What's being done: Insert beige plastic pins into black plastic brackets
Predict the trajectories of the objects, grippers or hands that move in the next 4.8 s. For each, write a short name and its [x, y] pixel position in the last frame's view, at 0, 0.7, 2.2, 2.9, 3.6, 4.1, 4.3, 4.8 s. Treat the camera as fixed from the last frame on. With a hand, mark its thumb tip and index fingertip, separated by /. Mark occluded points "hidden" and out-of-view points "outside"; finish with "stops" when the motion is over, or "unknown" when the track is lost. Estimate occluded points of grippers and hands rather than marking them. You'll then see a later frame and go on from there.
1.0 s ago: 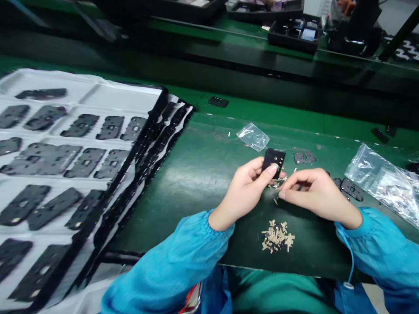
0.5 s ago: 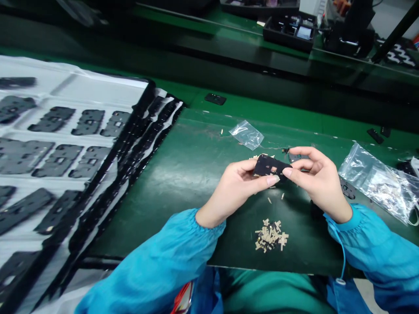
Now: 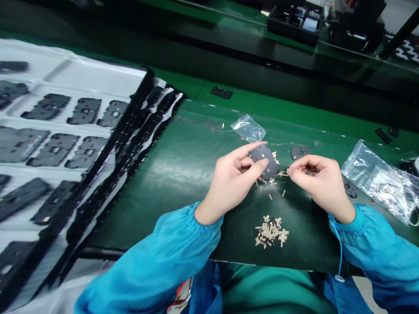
black plastic bracket: [264, 162] [270, 167] [273, 173] [271, 171] [274, 172] stops
left hand: [267, 162]/[265, 144] [272, 171]/[273, 153] [275, 180]/[276, 149] [274, 172]/[274, 149] [274, 175]/[277, 151] stops
right hand: [291, 174]/[289, 174] [285, 179]/[288, 183] [282, 177]/[279, 180] [290, 181]/[292, 186] [291, 181]/[293, 187] [288, 184]/[292, 188] stops

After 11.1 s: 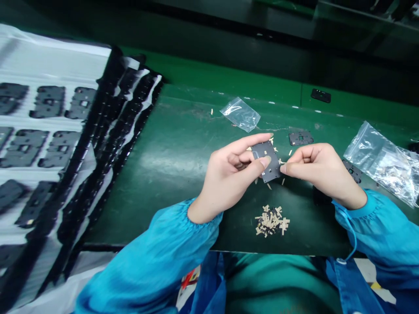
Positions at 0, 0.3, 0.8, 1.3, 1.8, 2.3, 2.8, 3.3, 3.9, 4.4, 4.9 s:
black plastic bracket: [266, 161] [264, 161] [266, 157] [267, 154] [276, 157] [274, 151] [275, 150] [329, 93] stops
left hand: [270, 160]/[272, 136] [268, 159]/[272, 135] [269, 158]/[267, 127] [276, 160]/[266, 139] [278, 160]/[279, 145] [276, 154]/[275, 141] [280, 154]/[279, 146] [271, 206]/[276, 198] [279, 216]/[281, 223] [274, 214]/[268, 229] [276, 214]/[276, 218]
right hand: [279, 173]/[288, 174] [279, 173]/[286, 173] [275, 173]/[280, 178] [278, 173]/[279, 167] [278, 174]/[286, 175] [280, 159]/[286, 177] [272, 171]/[283, 173] [287, 171]/[288, 172] [283, 211]/[286, 212] [279, 218]/[281, 215] [285, 207]/[284, 217]

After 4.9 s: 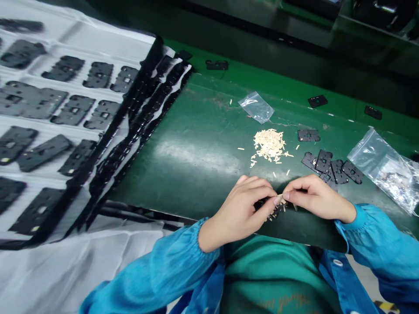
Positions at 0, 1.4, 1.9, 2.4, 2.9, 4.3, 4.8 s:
small black and beige insert: [281, 198] [282, 167] [294, 147] [288, 152] [289, 148] [292, 149] [291, 143]
left hand: [278, 200]/[277, 205] [277, 163]/[274, 173] [289, 145]/[292, 156] [279, 146]/[277, 156] [283, 147]/[286, 154] [278, 142]/[276, 144] [284, 142]/[290, 150]
right hand: [286, 195]/[284, 205] [284, 170]/[284, 176] [299, 152]/[294, 157] [297, 154]/[292, 159] [292, 154]/[290, 158] [298, 153]/[294, 157] [294, 145]/[293, 145]

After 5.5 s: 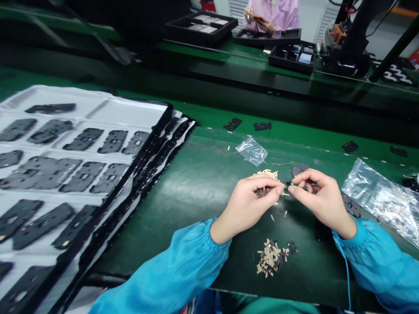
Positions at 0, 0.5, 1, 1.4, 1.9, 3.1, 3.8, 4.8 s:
black plastic bracket: [263, 126] [263, 126] [263, 126] [263, 126] [263, 126] [290, 195] [282, 184] [278, 186]
small black and beige insert: [287, 187] [286, 189] [291, 188] [294, 184] [333, 161] [287, 162] [284, 199] [291, 194]
left hand: [280, 188]/[285, 193] [280, 190]/[286, 195] [275, 170]/[278, 173] [245, 125]/[234, 128] [272, 128]/[266, 124] [292, 201]/[295, 194] [282, 185]/[284, 192] [276, 181]/[278, 166]
right hand: [290, 188]/[292, 185] [289, 189]/[291, 188] [293, 189]/[294, 193] [299, 184]/[299, 188] [336, 160]/[338, 163] [294, 192]/[290, 163] [289, 203]/[287, 211] [298, 199]/[295, 201]

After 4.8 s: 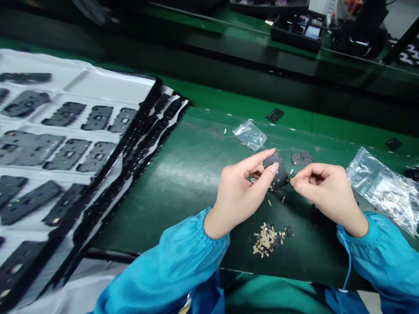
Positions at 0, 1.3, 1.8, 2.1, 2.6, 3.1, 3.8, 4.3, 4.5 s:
left hand: [274, 167]/[276, 151] [275, 171]/[279, 153] [276, 170]/[279, 153] [277, 171]/[280, 153] [277, 170]/[280, 153] [277, 169]/[279, 153] [275, 167]/[279, 152] [281, 172]/[279, 153] [281, 173]/[278, 153]
right hand: [296, 185]/[293, 188] [297, 186]/[295, 191] [290, 186]/[292, 187] [291, 188]/[293, 189] [290, 184]/[292, 188] [289, 189]/[292, 188] [287, 186]/[294, 178] [283, 188]/[288, 191] [283, 186]/[290, 189]

